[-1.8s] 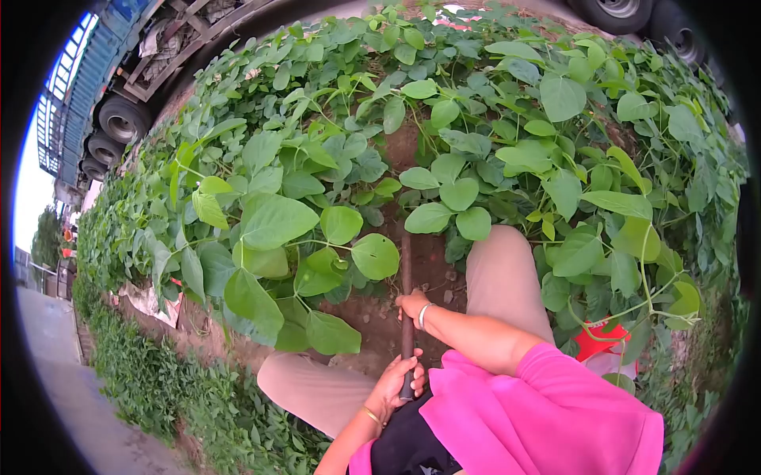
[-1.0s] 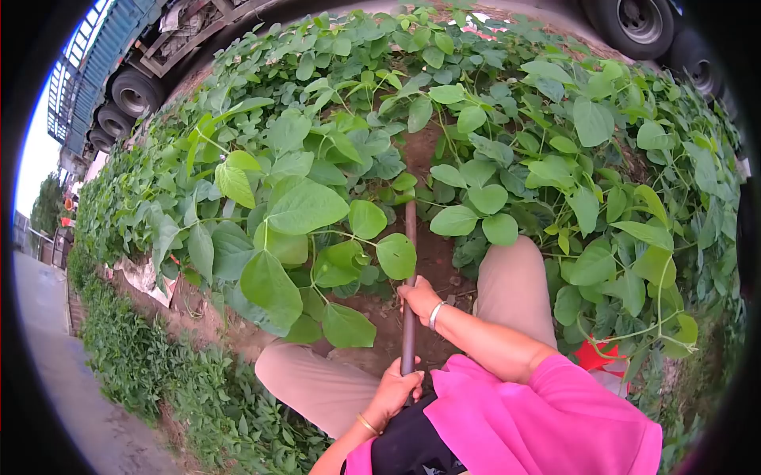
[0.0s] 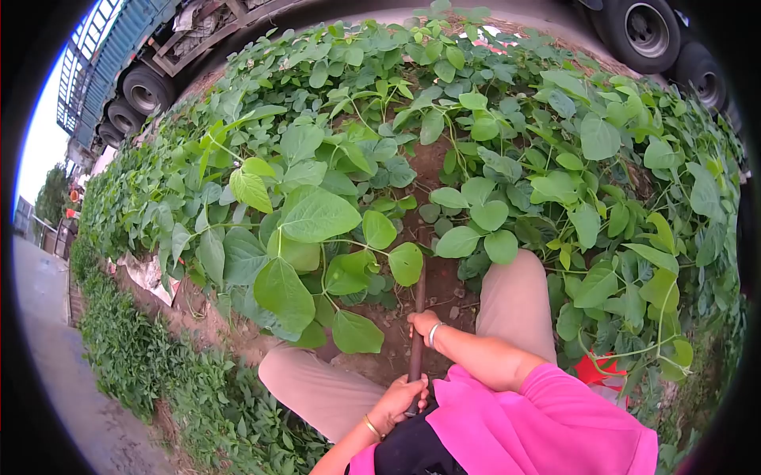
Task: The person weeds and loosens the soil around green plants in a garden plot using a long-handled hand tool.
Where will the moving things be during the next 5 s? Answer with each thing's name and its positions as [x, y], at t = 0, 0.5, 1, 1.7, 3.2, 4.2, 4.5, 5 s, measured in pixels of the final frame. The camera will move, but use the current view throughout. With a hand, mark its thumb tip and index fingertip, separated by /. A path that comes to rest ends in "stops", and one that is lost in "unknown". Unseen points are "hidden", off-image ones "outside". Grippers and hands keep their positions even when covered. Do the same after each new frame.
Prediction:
wooden-handled hoe: [420, 299] [410, 250] [404, 243] [411, 255] [441, 297] [425, 277] [433, 309] [428, 271]
left hand: [427, 382]/[427, 379] [411, 383]/[412, 371] [412, 386]/[412, 376] [420, 382]/[420, 374] unknown
right hand: [406, 316]/[408, 319] [396, 289]/[398, 285] [393, 290]/[398, 290] [401, 295]/[403, 291] [432, 313]/[435, 315] [413, 292]/[419, 292] [418, 314]/[419, 317] [416, 285]/[419, 287]

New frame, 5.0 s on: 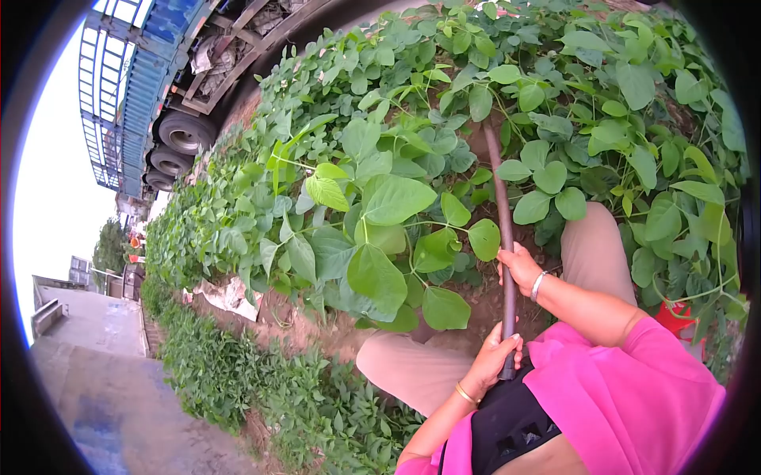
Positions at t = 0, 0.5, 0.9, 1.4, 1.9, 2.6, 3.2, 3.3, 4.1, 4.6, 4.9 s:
wooden-handled hoe: [507, 237] [513, 266] [510, 252] [512, 236] [511, 268] [517, 257] [520, 264] [518, 251] [504, 250] [506, 273] [496, 264]
left hand: [518, 337]/[519, 321] [516, 346]/[520, 335] [510, 341]/[519, 336] [523, 333]/[524, 320] [516, 341]/[520, 335] [521, 335]/[526, 328] [522, 330]/[529, 325] [517, 333]/[525, 325] [504, 345]/[514, 338] [507, 349]/[515, 343] [500, 351]/[507, 344]
right hand: [497, 253]/[500, 255] [502, 279]/[504, 281] [500, 269]/[503, 269] [502, 251]/[505, 251] [498, 286]/[500, 290] [505, 267]/[509, 270] [509, 275]/[512, 277] [506, 264]/[511, 265] [488, 266]/[492, 265] [497, 284]/[500, 287] [488, 272]/[493, 273]

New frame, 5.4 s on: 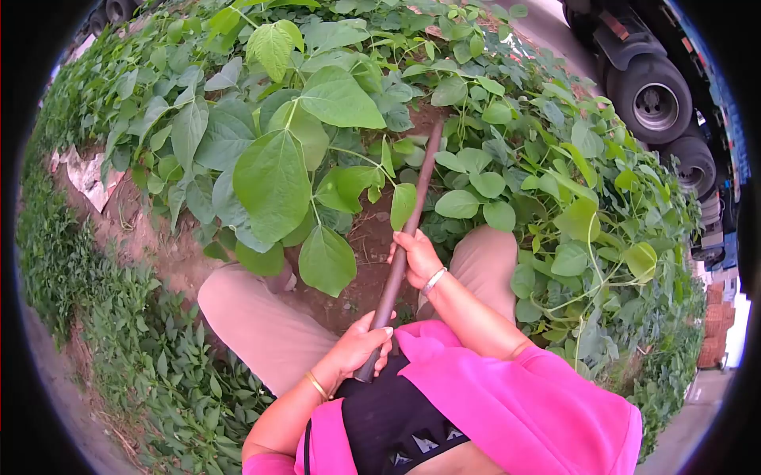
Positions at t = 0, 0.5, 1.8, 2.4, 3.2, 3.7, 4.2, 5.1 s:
wooden-handled hoe: [409, 229] [387, 262] [386, 262] [402, 225] [397, 250] [400, 249] [412, 259] [414, 257]
left hand: [390, 329]/[395, 320] [384, 326]/[386, 329] [381, 317]/[390, 318] [390, 308]/[400, 304] [393, 310]/[401, 312] [400, 310]/[407, 313] unknown
right hand: [396, 234]/[397, 234] [373, 265]/[372, 270] [375, 257]/[378, 259] [387, 226]/[389, 230] [382, 256]/[384, 260] [391, 252]/[394, 253] [397, 265]/[399, 269] [397, 266]/[398, 268]

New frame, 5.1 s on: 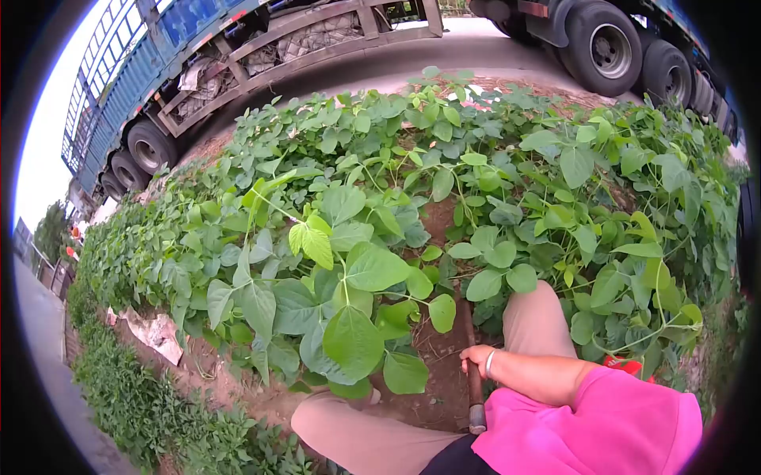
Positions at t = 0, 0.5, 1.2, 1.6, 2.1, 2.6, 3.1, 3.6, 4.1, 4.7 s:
wooden-handled hoe: [471, 342] [463, 342] [454, 347] [446, 329] [448, 314] [447, 370] [444, 379] [440, 316] [445, 356] [444, 360]
right hand: [458, 356]/[460, 356] [453, 350]/[455, 351] [443, 354]/[445, 356] [434, 334]/[442, 332] [434, 327]/[440, 322] [434, 342]/[430, 346] [432, 346]/[432, 348] [426, 335]/[431, 333] [432, 344]/[435, 344] [431, 368]/[433, 371]

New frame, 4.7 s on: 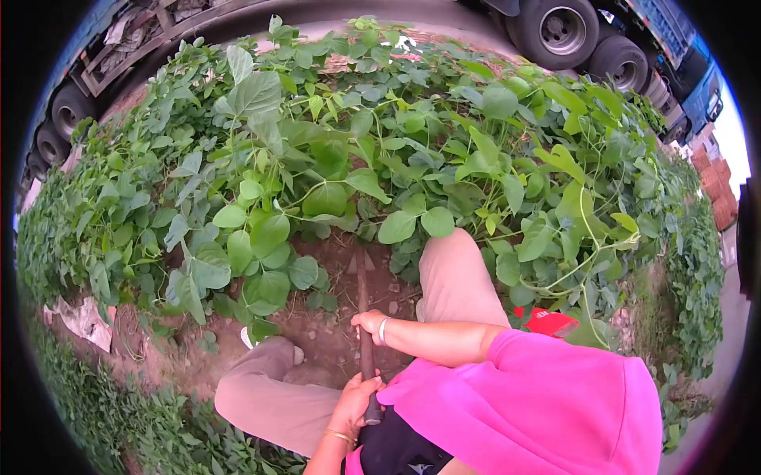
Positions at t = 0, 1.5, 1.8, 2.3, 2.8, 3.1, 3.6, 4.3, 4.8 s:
wooden-handled hoe: [364, 311] [366, 290] [377, 299] [363, 283] [360, 319] [369, 310] [366, 310] [363, 333] [374, 302]
left hand: [378, 379]/[379, 374] [382, 372]/[384, 360] [384, 369]/[387, 362] [376, 370]/[380, 360] [359, 401]/[368, 392] [380, 381]/[382, 370] [378, 386]/[376, 381] [365, 416]/[366, 409] [389, 371]/[386, 362]
right hand: [351, 320]/[354, 324] [352, 300]/[355, 303] [360, 307]/[365, 311] [353, 294]/[359, 294] [345, 328]/[349, 332] [354, 318]/[357, 322] [349, 316]/[352, 319] [346, 347]/[350, 350] [357, 287]/[360, 287]

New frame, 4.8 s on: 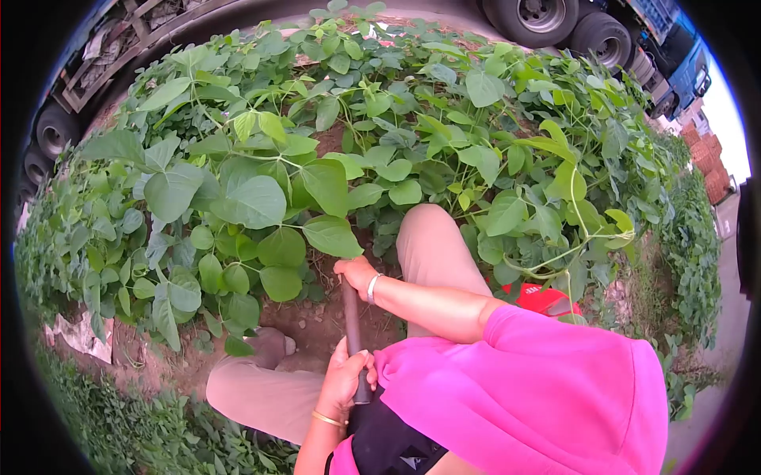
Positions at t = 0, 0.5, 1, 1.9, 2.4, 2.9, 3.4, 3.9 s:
wooden-handled hoe: [348, 285] [352, 287] [343, 276] [345, 293] [348, 283] [350, 272] [353, 263] [361, 262]
left hand: [365, 354]/[363, 345] [360, 362]/[361, 359] [354, 359]/[352, 358] [358, 355]/[359, 351] [364, 347]/[364, 351] [380, 303]/[386, 310] [403, 304]/[408, 315] [400, 305]/[401, 311]
right hand: [333, 271]/[336, 271] [339, 298]/[345, 301] [330, 278]/[338, 264] [675, 340]/[714, 286] unknown

